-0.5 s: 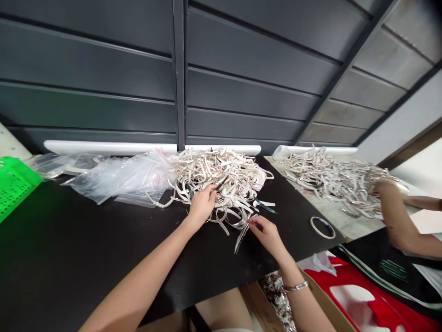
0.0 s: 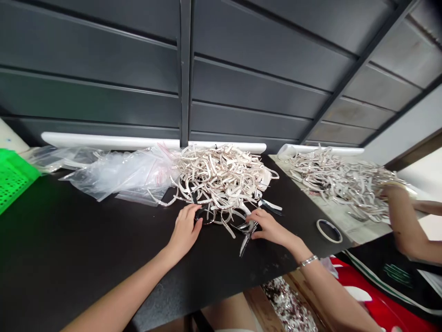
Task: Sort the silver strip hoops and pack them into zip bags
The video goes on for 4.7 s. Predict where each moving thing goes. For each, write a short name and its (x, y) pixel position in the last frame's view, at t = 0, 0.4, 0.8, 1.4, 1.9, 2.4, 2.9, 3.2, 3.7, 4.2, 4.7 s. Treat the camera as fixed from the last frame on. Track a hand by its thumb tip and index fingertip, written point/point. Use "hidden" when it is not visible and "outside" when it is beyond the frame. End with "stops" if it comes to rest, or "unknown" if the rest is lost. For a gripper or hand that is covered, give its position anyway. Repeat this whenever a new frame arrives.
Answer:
bundle of silver and black strips: (247, 239) (239, 230) (238, 229) (238, 230) (239, 226) (203, 228) (201, 228) (202, 227) (201, 228) (205, 229) (198, 236)
single silver strip: hidden hidden hidden hidden hidden (241, 225) (240, 232) (244, 241) (245, 248) (251, 276) (224, 238)
left hand: (199, 217)/(202, 207) (195, 215)/(199, 206) (195, 214)/(198, 205) (195, 215)/(198, 205) (195, 215)/(199, 206) (202, 221)/(206, 229) (201, 218)/(204, 226) (203, 219)/(206, 227) (203, 219)/(206, 227) (205, 220)/(209, 230) (207, 220)/(212, 228)
right hand: (252, 234)/(247, 222) (247, 225)/(246, 224) (246, 173)/(246, 178) (249, 225)/(247, 220) (253, 225)/(258, 226) (218, 231)/(219, 233) (253, 236)/(254, 240) (262, 249)/(258, 244) (259, 250)/(260, 254) (264, 284)/(256, 267) (229, 241)/(226, 240)

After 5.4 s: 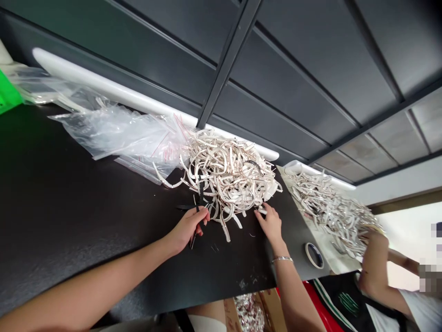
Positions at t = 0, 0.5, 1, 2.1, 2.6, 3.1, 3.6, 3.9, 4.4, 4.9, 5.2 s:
bundle of silver and black strips: (195, 231) (195, 229) (195, 232) (207, 224) (181, 225) (181, 223) (181, 221) (180, 216) (186, 216) (180, 215) (174, 220)
single silver strip: (254, 244) (269, 244) (241, 220) (221, 225) (206, 203) (210, 215) (200, 224) (205, 217) (202, 218) (205, 223) (205, 222)
left hand: (210, 209)/(207, 222) (210, 209)/(207, 221) (210, 210)/(207, 223) (220, 238)/(214, 230) (202, 209)/(200, 210) (190, 209)/(198, 209) (190, 206)/(190, 210) (191, 205)/(192, 207) (192, 208)/(196, 207) (188, 202)/(189, 200) (184, 201)/(191, 201)
right hand: (257, 212)/(261, 207) (268, 212)/(270, 225) (237, 185)/(237, 184) (229, 195)/(225, 198) (218, 197)/(209, 193) (213, 203)/(206, 211) (198, 211)/(193, 217) (198, 212)/(194, 211) (187, 225)/(189, 222) (197, 214)/(198, 219) (199, 213)/(198, 217)

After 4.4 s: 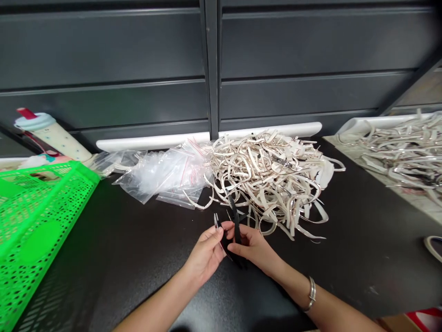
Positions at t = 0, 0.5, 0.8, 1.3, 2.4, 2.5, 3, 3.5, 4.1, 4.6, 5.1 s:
bundle of silver and black strips: (222, 237) (217, 236) (213, 242) (221, 242) (216, 249) (216, 249) (213, 247) (210, 245) (211, 247) (214, 247) (222, 256)
single silver strip: (238, 238) (240, 244) (241, 243) (239, 251) hidden hidden hidden hidden hidden hidden hidden
left hand: (225, 229)/(230, 225) (220, 222)/(222, 217) (217, 221)/(225, 218) (224, 227)/(231, 228) (219, 226)/(219, 232) (219, 227)/(220, 232) (215, 220)/(217, 232) (214, 221)/(216, 234) (214, 220)/(217, 234) (212, 220)/(223, 226) (226, 227)/(236, 238)
right hand: (227, 246)/(229, 240) (232, 234)/(237, 236) (233, 232)/(237, 234) (229, 241)/(234, 243) (243, 223)/(235, 219) (243, 224)/(237, 222) (229, 245)/(225, 240) (243, 223)/(242, 218) (245, 220)/(245, 225) (265, 219)/(261, 220) (243, 230)/(237, 230)

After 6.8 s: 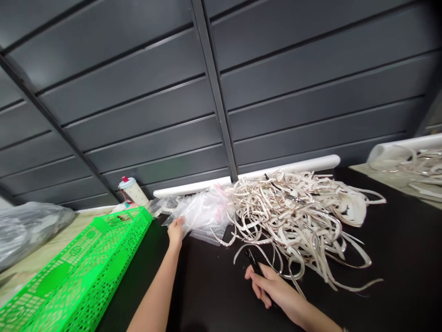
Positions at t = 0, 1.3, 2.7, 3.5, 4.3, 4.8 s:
bundle of silver and black strips: (255, 266) (238, 227) (253, 216) hidden hidden hidden
clear zip bag: (188, 214) (232, 257) (234, 250) (234, 251) (229, 239) (225, 227)
left hand: (183, 216)/(185, 218) (234, 230)/(229, 236) (223, 226)/(230, 228) (227, 235)/(234, 233) (206, 221)/(209, 228) (202, 217)/(203, 225)
right hand: (247, 268)/(248, 278) (225, 241)/(231, 243) (244, 218)/(254, 226) (234, 257)/(234, 263) (245, 225)/(242, 232) (237, 227)/(237, 196)

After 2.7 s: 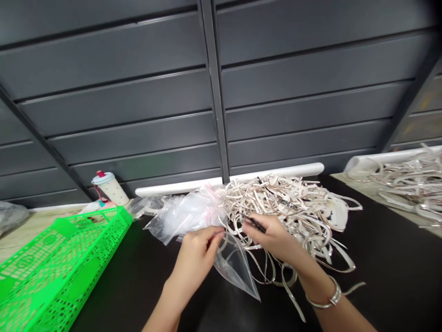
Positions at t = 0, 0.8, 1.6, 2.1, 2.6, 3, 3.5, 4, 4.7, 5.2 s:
clear zip bag: (233, 262) (231, 261) (231, 252) (224, 236) (197, 320) (210, 320) (218, 316) (222, 316) (228, 325) (228, 316)
left hand: (221, 234)/(228, 236) (225, 245)/(232, 242) (204, 230)/(206, 238) (198, 224)/(199, 234) outside (186, 321)/outside (189, 316)/(194, 329) (193, 315)/(197, 327) (204, 292)/(209, 310) (209, 268)/(208, 291)
right hand: (244, 226)/(255, 235) (230, 269)/(230, 275) (250, 236)/(246, 243) (239, 236)/(237, 201) (230, 315)/(235, 322) (236, 306)/(243, 325) outside/(236, 315) (259, 330)/(242, 304) (245, 284)/(241, 276) (215, 275)/(222, 288)

